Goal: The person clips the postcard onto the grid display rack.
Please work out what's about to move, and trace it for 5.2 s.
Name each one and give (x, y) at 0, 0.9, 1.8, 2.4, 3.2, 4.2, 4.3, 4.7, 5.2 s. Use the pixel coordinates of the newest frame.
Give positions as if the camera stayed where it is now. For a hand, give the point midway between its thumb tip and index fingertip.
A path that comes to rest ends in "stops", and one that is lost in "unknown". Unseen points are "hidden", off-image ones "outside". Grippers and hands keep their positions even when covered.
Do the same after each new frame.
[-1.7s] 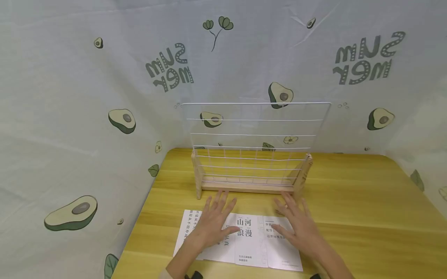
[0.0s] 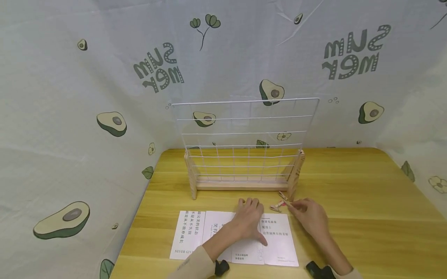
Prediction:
white postcard with three small text lines: (279, 239) (278, 241) (278, 239) (267, 224) (225, 182) (211, 133) (212, 132) (213, 126) (215, 125)
wooden clip with yellow heart: (288, 204) (292, 210) (291, 209) (288, 205) (270, 197) (247, 184) (244, 183) (241, 170) (246, 138)
left hand: (273, 232) (276, 230) (276, 216) (264, 204) (222, 170) (203, 116) (203, 115) (204, 109) (205, 107)
right hand: (300, 209) (304, 213) (305, 210) (301, 208) (278, 197) (255, 184) (252, 183) (249, 173) (256, 140)

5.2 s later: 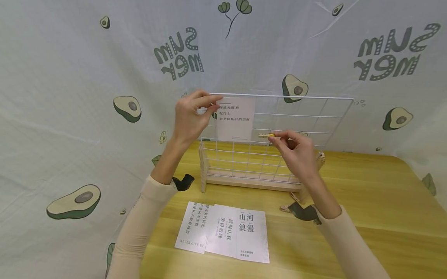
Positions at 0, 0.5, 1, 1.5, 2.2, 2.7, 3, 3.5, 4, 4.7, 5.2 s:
wooden clip with yellow heart: (266, 136) (263, 117) (260, 113) stops
left hand: (229, 100) (226, 98) (225, 98) (226, 99) (225, 104) (226, 147) (235, 177) (246, 208) (254, 220) stops
right hand: (279, 139) (276, 121) (272, 116) (271, 113) (277, 115) (308, 150) (312, 171) (307, 200) (303, 208) (307, 211) (311, 208)

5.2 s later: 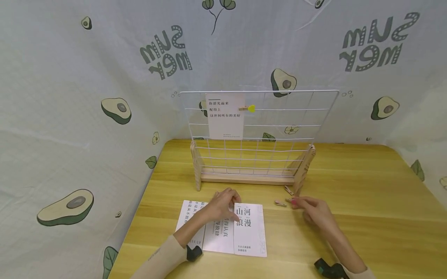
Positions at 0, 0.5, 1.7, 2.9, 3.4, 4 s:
white postcard with four large characters: (249, 229) (250, 232) (253, 228) (267, 169) (276, 143) (284, 119)
wooden clip with magenta heart: (291, 201) (290, 202) (291, 203) (297, 178) (305, 163) (310, 148)
left hand: (248, 213) (248, 216) (252, 205) (263, 150) (273, 124) (286, 101)
right hand: (303, 200) (302, 203) (301, 205) (309, 184) (318, 168) (322, 152)

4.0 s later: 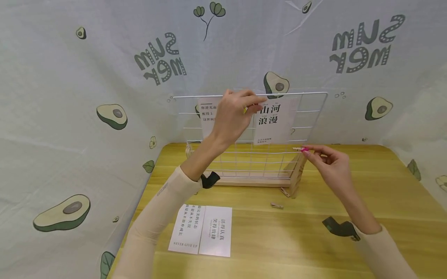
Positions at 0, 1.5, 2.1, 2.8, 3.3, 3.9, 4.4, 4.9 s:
wooden clip with magenta heart: (302, 149) (299, 126) stops
left hand: (275, 103) (274, 98) (273, 97) (271, 96) (260, 129) (235, 189) (217, 210) (219, 215)
right hand: (315, 153) (314, 130) (314, 127) (314, 127) (318, 146) (293, 192) (280, 208) (284, 209)

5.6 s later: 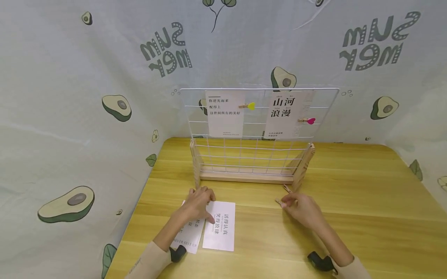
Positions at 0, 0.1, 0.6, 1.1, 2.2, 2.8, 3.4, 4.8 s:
white postcard with two text lines: (219, 226) (219, 225) (220, 224) (222, 223) (233, 188) (227, 165) (226, 160) (226, 159)
wooden clip with pale pink heart: (279, 203) (278, 203) (277, 204) (277, 202) (276, 202) (276, 203) (274, 203) (251, 149)
left hand: (222, 214) (223, 214) (226, 214) (225, 212) (217, 184) (212, 173) (212, 169) (213, 167)
right hand: (292, 206) (291, 207) (290, 208) (290, 206) (287, 205) (287, 206) (284, 205) (263, 152)

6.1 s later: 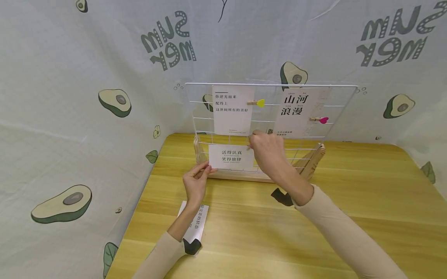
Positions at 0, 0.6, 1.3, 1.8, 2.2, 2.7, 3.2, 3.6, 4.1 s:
white 'Never Give Up' postcard: (197, 225) (197, 225) (197, 225) (197, 225) (197, 225) (191, 232) (199, 234) (209, 228) (219, 226)
left hand: (218, 164) (219, 164) (221, 163) (222, 170) (219, 188) (204, 214) (204, 217) (205, 212) (206, 209)
right hand: (258, 145) (258, 144) (259, 144) (273, 152) (295, 176) (305, 196) (298, 200) (297, 206) (299, 207)

